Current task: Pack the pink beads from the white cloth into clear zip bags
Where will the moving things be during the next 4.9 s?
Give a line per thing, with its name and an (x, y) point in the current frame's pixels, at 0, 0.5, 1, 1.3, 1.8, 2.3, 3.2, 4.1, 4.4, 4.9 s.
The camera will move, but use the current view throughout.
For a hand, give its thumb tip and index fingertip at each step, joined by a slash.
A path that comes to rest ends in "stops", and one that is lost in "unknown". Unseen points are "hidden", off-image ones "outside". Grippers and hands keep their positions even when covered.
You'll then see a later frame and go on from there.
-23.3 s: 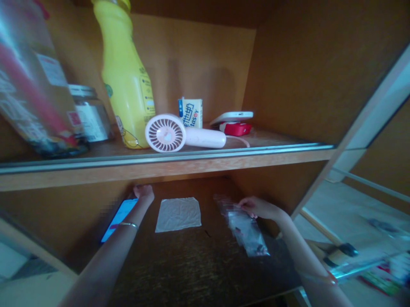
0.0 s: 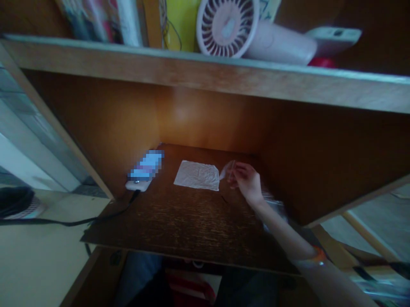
small clear zip bag: (227, 171) (216, 166) (220, 167) (220, 168) (220, 167) (221, 166) (217, 170) (221, 168) (220, 168) (216, 169)
white cloth: (198, 176) (198, 176) (198, 176) (198, 176) (198, 176) (198, 176) (198, 176) (198, 176) (211, 172) (212, 168)
right hand: (232, 168)/(234, 165) (222, 163)/(223, 163) (218, 168)/(216, 169) (215, 169)/(212, 172) (214, 175)/(211, 176) (215, 170)/(211, 174) (216, 171)/(213, 176) (215, 173)/(210, 173) (214, 174)/(210, 174) (212, 177)/(210, 175)

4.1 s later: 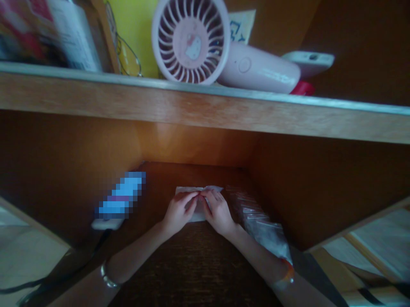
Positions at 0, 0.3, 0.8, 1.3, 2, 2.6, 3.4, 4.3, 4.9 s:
small clear zip bag: (209, 192) (208, 192) (204, 193) (203, 193) (202, 192) (201, 190) (200, 192) (200, 193) (195, 186)
white cloth: (199, 205) (199, 196) (200, 191) (200, 191) (200, 191) (200, 191) (200, 191) (200, 191) (195, 203)
left hand: (196, 198)/(201, 194) (195, 200)/(200, 195) (196, 199)/(199, 199) (196, 200)/(198, 199) (195, 199)/(198, 200) (196, 204)/(200, 199) (194, 199)/(195, 198) (193, 198)/(197, 192) (183, 198)/(196, 190)

